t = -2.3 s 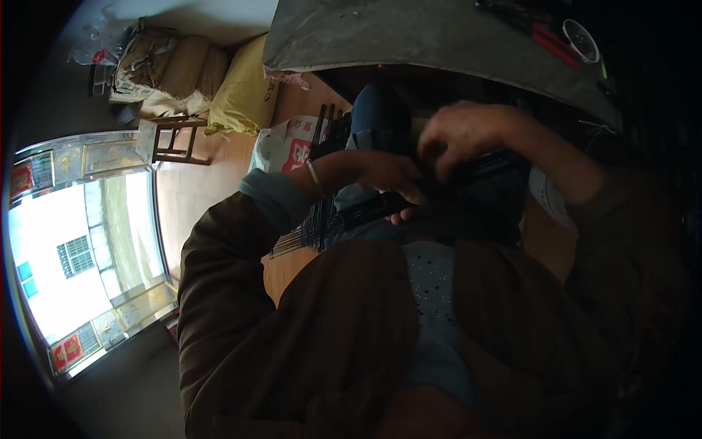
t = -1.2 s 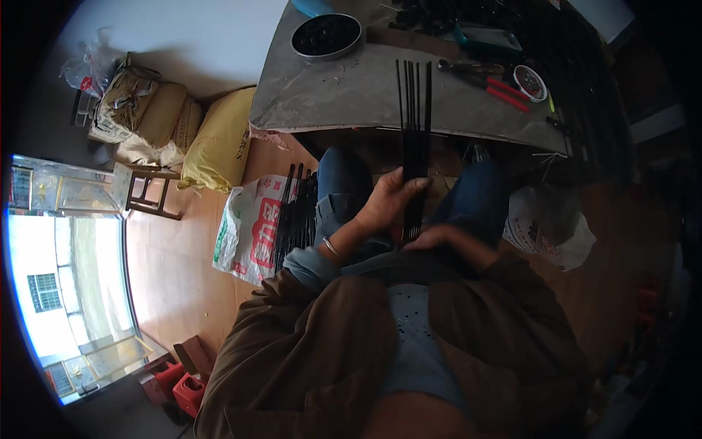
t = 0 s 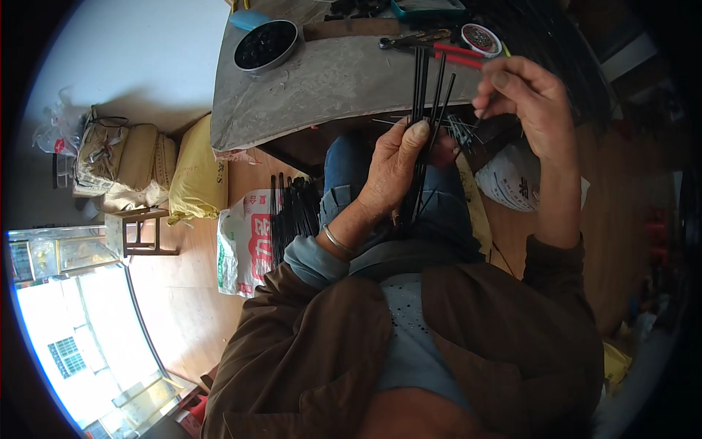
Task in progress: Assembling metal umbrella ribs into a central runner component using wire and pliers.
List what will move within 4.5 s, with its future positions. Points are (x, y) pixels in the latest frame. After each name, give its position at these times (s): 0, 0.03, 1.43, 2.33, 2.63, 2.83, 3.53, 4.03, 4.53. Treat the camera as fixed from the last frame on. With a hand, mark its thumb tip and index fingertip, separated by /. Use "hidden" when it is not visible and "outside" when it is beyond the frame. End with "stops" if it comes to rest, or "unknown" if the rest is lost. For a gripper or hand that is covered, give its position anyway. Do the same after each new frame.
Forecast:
bundle of black umbrella ribs: (422, 148) (418, 147) (408, 188) (408, 189) (410, 190) (411, 188) (414, 166) (412, 185) (389, 220)
black plastic tubular runner: hidden hidden hidden hidden hidden hidden outside (370, 28) (329, 146)
left hand: (421, 122)/(440, 124) (418, 120)/(437, 125) (407, 134)/(416, 126) (413, 143)/(423, 132) (401, 120)/(409, 110) (357, 16)/(364, 4) (343, 8)/(340, 1) (368, 38)/(361, 31) (358, 162)/(361, 155)
right hand: (497, 73)/(481, 68) (509, 89)/(487, 80) (436, 122)/(431, 124) (440, 142)/(434, 135) (406, 153)/(392, 154) (407, 144)/(391, 144) (410, 134)/(396, 133) (414, 139)/(401, 132) (378, 156)/(365, 157)

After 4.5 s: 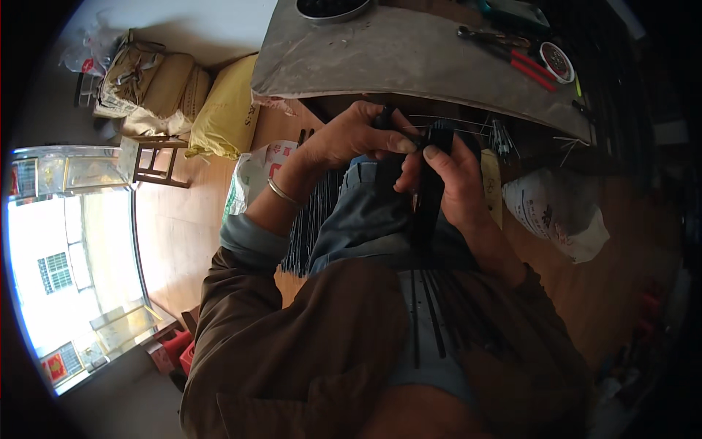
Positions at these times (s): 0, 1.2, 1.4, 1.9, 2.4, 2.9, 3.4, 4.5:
black plastic tubular runner: (383, 119) (379, 97) (376, 96) (377, 92) (377, 91) (376, 91) (364, 111) (366, 121)
small black plastic notch cap: (418, 142) hidden hidden hidden hidden hidden (419, 101) (410, 105)
left hand: (410, 145)/(414, 138) (407, 91)/(417, 84) (408, 92)/(417, 84) (417, 94)/(419, 89) (415, 95)/(418, 87) (416, 98)/(419, 91) (403, 114)/(403, 108) (415, 126)/(413, 116)

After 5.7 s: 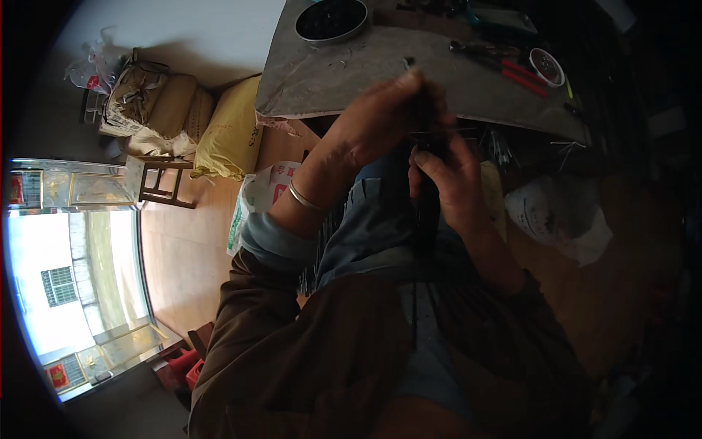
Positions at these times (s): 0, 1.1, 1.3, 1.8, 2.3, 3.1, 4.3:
black plastic tubular runner: (418, 86) (424, 96) (426, 97) (423, 98) (421, 101) (418, 105) (428, 106)
left hand: (399, 63)/(436, 86) (422, 88)/(440, 82) (425, 91)/(443, 83) (423, 94)/(437, 89) (413, 94)/(434, 88) (421, 146)/(426, 124) (424, 143)/(434, 120)
right hand: (419, 154)/(419, 136) (423, 145)/(422, 144) (425, 146)/(424, 144) (426, 145)/(425, 144) (426, 147)/(422, 142) (420, 160)/(420, 158) (425, 160)/(435, 173)

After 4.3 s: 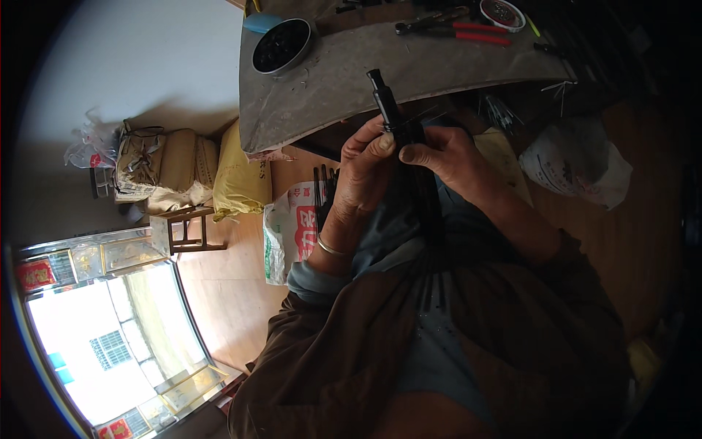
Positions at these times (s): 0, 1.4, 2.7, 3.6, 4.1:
bundle of black umbrella ribs: (429, 214) (432, 204) (392, 160) (395, 165) (396, 165)
black plastic tubular runner: (385, 99) (418, 77) (379, 72) stops
left hand: (389, 137)/(395, 111) (357, 226)/(417, 141) (388, 105)/(380, 88) (381, 106)/(377, 90) (382, 107)/(375, 93)
right hand: (399, 152)/(417, 161) (422, 114)/(416, 114) (396, 125)/(400, 124) (393, 131)/(400, 132) (392, 132)/(401, 135)

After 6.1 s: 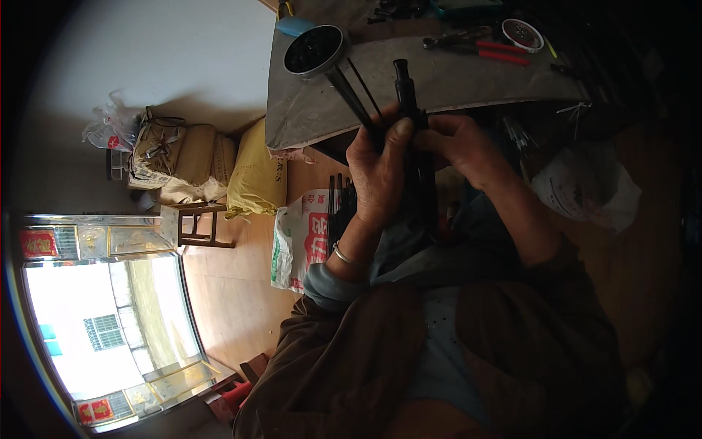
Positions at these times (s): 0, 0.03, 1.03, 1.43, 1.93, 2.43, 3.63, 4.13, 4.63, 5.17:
bundle of black umbrella ribs: (417, 173) (418, 173) (406, 169) (401, 164) (397, 160) (400, 159) (414, 156) stops
black plastic tubular runner: (406, 89) (406, 89) (392, 87) (385, 85) (381, 86) (382, 85) (394, 85) stops
left hand: (406, 123)/(397, 105) (409, 123)/(400, 106) (393, 113)/(397, 104) (382, 109)/(388, 100) (378, 110)/(384, 102) (380, 107)/(384, 101) (396, 119)/(390, 103) stops
right hand: (414, 135)/(420, 144) (413, 135)/(421, 144) (404, 135)/(410, 142) (403, 127)/(404, 127) (403, 122)/(399, 127) (404, 120)/(398, 123) (417, 117)/(409, 120) (412, 124)/(405, 123) stops

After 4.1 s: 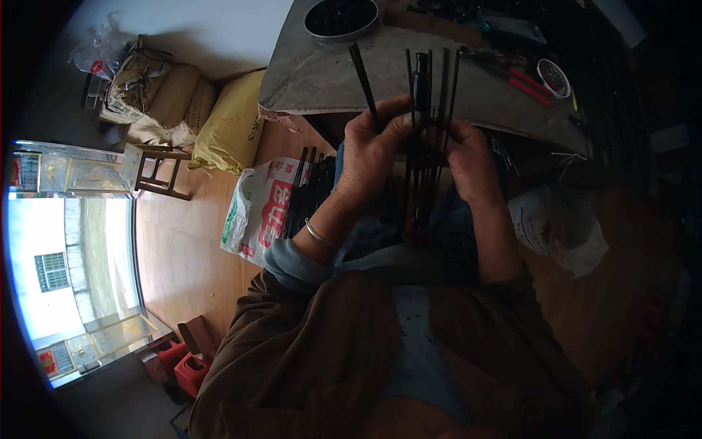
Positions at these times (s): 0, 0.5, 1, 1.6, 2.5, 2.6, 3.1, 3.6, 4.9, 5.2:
bundle of black umbrella ribs: (420, 162) (424, 162) (422, 161) (382, 148) (372, 142) (374, 142) (386, 144) (383, 147) stops
black plastic tubular runner: (422, 83) (424, 83) (423, 81) (359, 78) (356, 75) (359, 74) (372, 71) (374, 76) (368, 86) (377, 87)
left hand: (411, 118)/(411, 100) (413, 117)/(416, 101) (411, 117)/(413, 99) (354, 106)/(358, 93) (350, 102)/(358, 92) (353, 101)/(361, 92) (366, 102)/(371, 90) (367, 108)/(372, 94) (369, 115)/(380, 102) (379, 116)/(390, 102)
right hand: (429, 127)/(419, 123) (431, 130)/(421, 124) (431, 127)/(421, 126) (375, 110)/(374, 117) (366, 111)/(367, 116) (369, 112)/(370, 116) (384, 111)/(381, 115) (384, 113)/(380, 120) (380, 132)/(391, 147) (386, 138)/(394, 145)

